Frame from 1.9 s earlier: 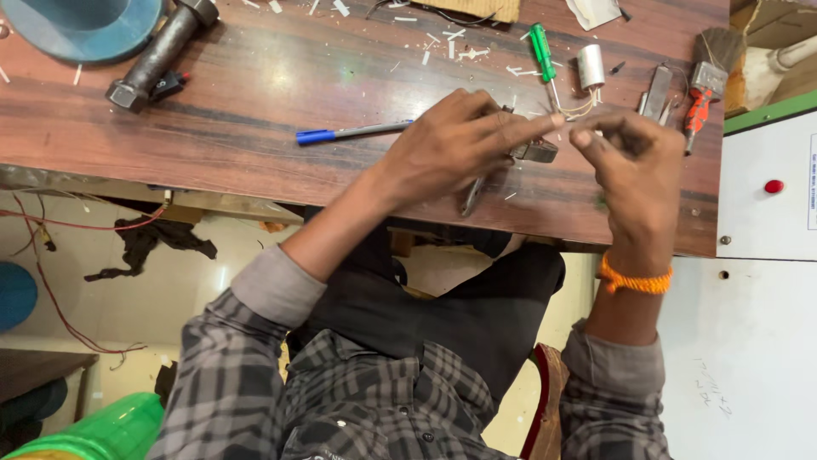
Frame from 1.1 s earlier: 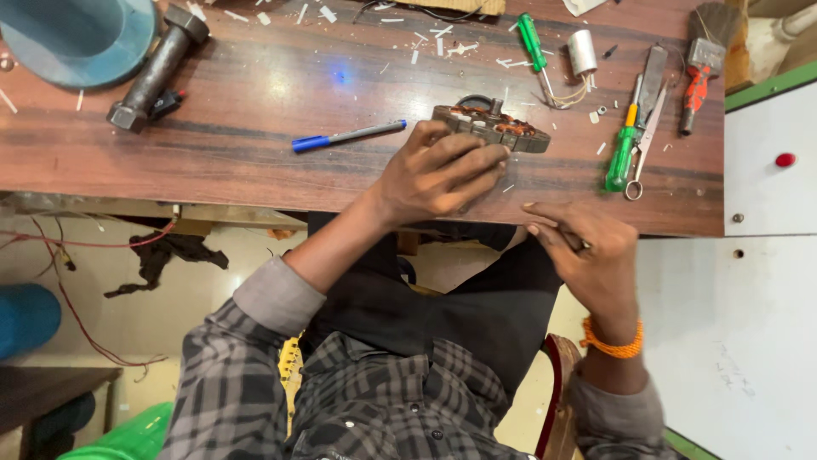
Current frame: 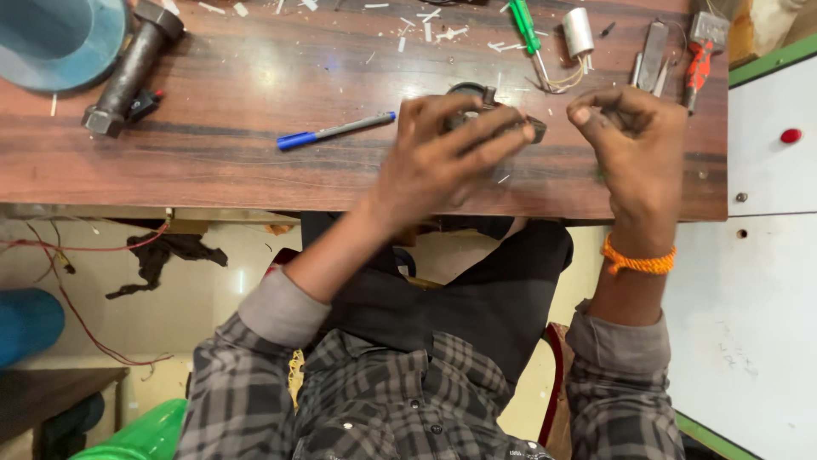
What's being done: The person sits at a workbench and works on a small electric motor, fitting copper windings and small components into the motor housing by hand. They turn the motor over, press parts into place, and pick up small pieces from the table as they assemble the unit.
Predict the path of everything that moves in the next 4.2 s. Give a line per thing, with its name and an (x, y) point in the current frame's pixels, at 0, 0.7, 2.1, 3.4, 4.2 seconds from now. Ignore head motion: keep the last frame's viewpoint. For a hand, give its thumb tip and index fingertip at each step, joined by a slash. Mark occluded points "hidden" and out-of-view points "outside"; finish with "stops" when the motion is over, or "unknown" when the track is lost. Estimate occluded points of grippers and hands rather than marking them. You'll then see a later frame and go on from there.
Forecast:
left hand: (493, 163)/(519, 137) (484, 141)/(503, 100) (494, 132)/(488, 131) (492, 151)/(482, 146) (506, 124)/(560, 81)
right hand: (577, 116)/(578, 113) (522, 163)/(523, 154) (533, 74)/(538, 70) (529, 137)/(537, 135) (591, 108)/(592, 99)

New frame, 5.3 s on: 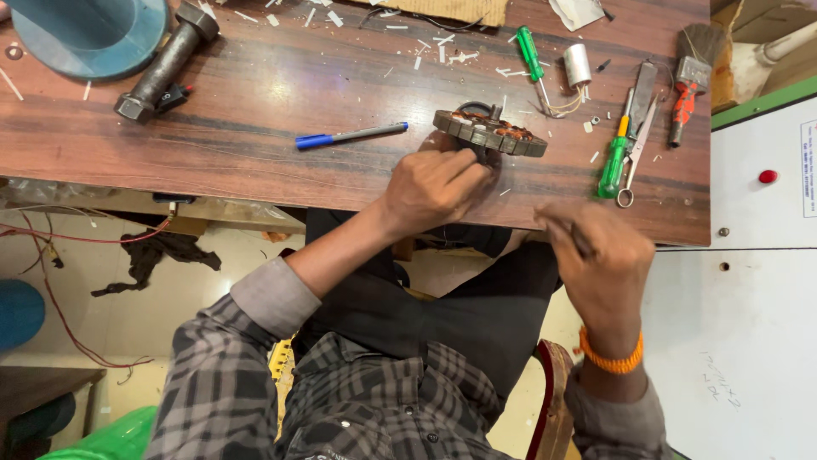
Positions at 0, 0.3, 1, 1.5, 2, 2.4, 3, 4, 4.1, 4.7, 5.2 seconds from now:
left hand: (485, 178)/(474, 174) (485, 170)/(469, 172) (501, 150)/(547, 103) (494, 187)/(525, 162) (493, 186)/(488, 176) (489, 170)/(474, 172) (509, 151)/(553, 124) (503, 195)/(510, 172) (499, 188)/(502, 171) (494, 163)/(491, 167) (510, 173)/(525, 133)
right hand: (542, 215)/(547, 207) (530, 113)/(537, 106) (597, 155)/(594, 149) (509, 206)/(506, 198) (545, 222)/(550, 217) (519, 110)/(525, 103) (579, 164)/(580, 163) (501, 210)/(501, 205) (507, 213)/(511, 205) (515, 118)/(521, 110) (566, 128)/(570, 126)

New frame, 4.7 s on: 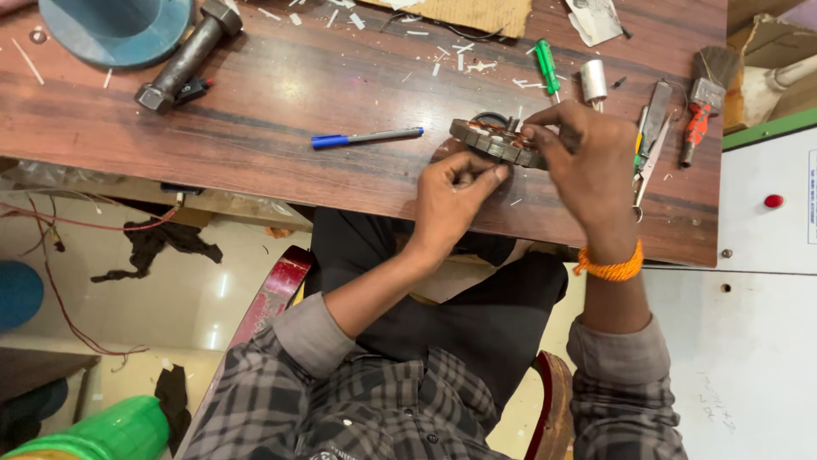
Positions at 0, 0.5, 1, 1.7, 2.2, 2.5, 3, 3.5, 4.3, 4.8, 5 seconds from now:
left hand: (503, 172)/(500, 175) (520, 183)/(538, 145) (501, 197)/(539, 171) (503, 180)/(499, 182) (517, 187)/(510, 192) (514, 184)/(510, 190) (516, 171)/(511, 177) (533, 168)/(577, 120) (510, 165)/(554, 96) (502, 174)/(533, 127) (499, 175)/(536, 150)
right hand: (528, 128)/(533, 121) (577, 142)/(580, 140) (516, 204)/(522, 202) (545, 127)/(555, 124) (547, 125)/(551, 121) (540, 119)/(543, 113) (539, 108)/(544, 104) (637, 146)/(634, 144) (528, 207)/(529, 202) (531, 228)/(531, 226) (502, 226)/(502, 217)

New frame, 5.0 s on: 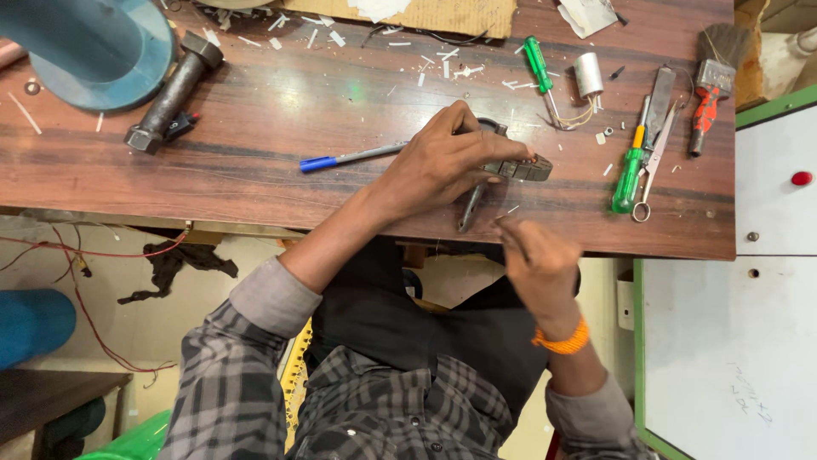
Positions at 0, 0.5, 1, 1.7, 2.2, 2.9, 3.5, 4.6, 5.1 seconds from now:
round motor stator with copper windings and shaft: (499, 162) (495, 152) (493, 146) (501, 155) (499, 155) (496, 147) (504, 145) (499, 158) (494, 160)
left hand: (496, 180)/(530, 153) (483, 202)/(489, 192) (495, 178)/(487, 176) (506, 173)/(547, 137) (480, 194)/(524, 184) (496, 184)/(490, 182) (509, 170)/(507, 172) (495, 173)/(522, 106) (475, 194)/(511, 185)
right hand: (504, 230)/(504, 222) (517, 247)/(519, 233) (526, 129)/(531, 117) (581, 174)/(579, 167) (498, 224)/(495, 219) (539, 137)/(547, 129) (547, 125)/(548, 121) (524, 214)/(527, 209) (487, 229)/(485, 221)

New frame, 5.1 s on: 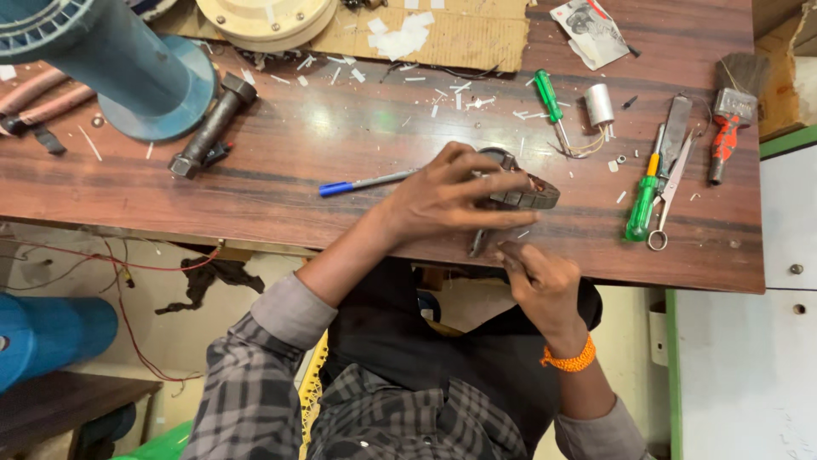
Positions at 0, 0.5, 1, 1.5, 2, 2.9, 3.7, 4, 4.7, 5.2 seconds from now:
left hand: (490, 220)/(525, 212) (496, 224)/(503, 212) (501, 227)/(510, 215) (501, 203)/(504, 199) (517, 219)/(513, 201) (509, 225)/(514, 212) (515, 200)/(506, 205) (523, 190)/(556, 160) (504, 218)/(525, 216) (502, 220)/(494, 214)
right hand: (504, 254)/(502, 246) (511, 261)/(517, 252) (541, 218)/(551, 215) (530, 160)/(533, 152) (562, 155)/(569, 152) (548, 258)/(551, 247) (551, 138)/(556, 132) (596, 161)/(599, 157) (516, 248)/(515, 242) (534, 203)/(552, 206)

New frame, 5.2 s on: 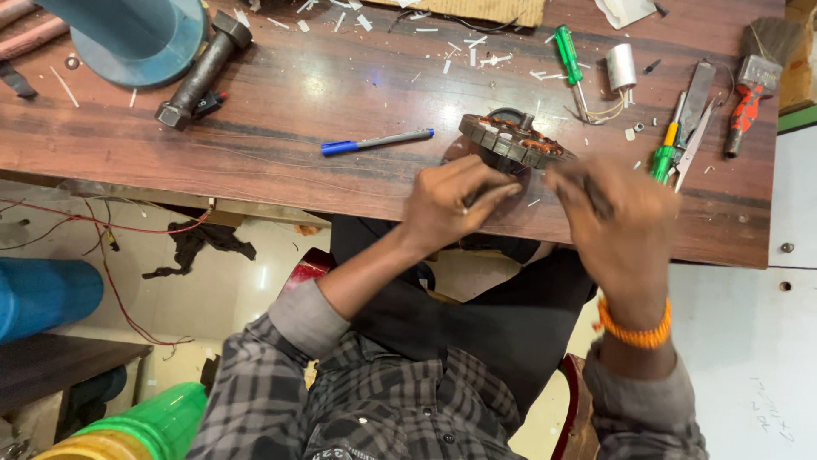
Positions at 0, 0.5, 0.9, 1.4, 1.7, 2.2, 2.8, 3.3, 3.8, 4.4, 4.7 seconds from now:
left hand: (512, 190)/(503, 184) (519, 169)/(514, 147) (523, 176)/(558, 124) (515, 195)/(533, 185) (502, 200)/(515, 188) (510, 167)/(511, 166) (525, 168)/(564, 139) (510, 201)/(539, 182) (507, 200)/(512, 187) (531, 190)/(522, 174) (531, 169)/(574, 140)
right hand: (548, 173)/(567, 177) (573, 126)/(581, 124) (554, 202)/(560, 193) (543, 229)/(545, 220) (559, 224)/(558, 212) (549, 131)/(552, 127) (597, 186)/(598, 180) (519, 223)/(521, 215) (559, 200)/(566, 192) (581, 131)/(587, 126) (612, 173)/(612, 168)

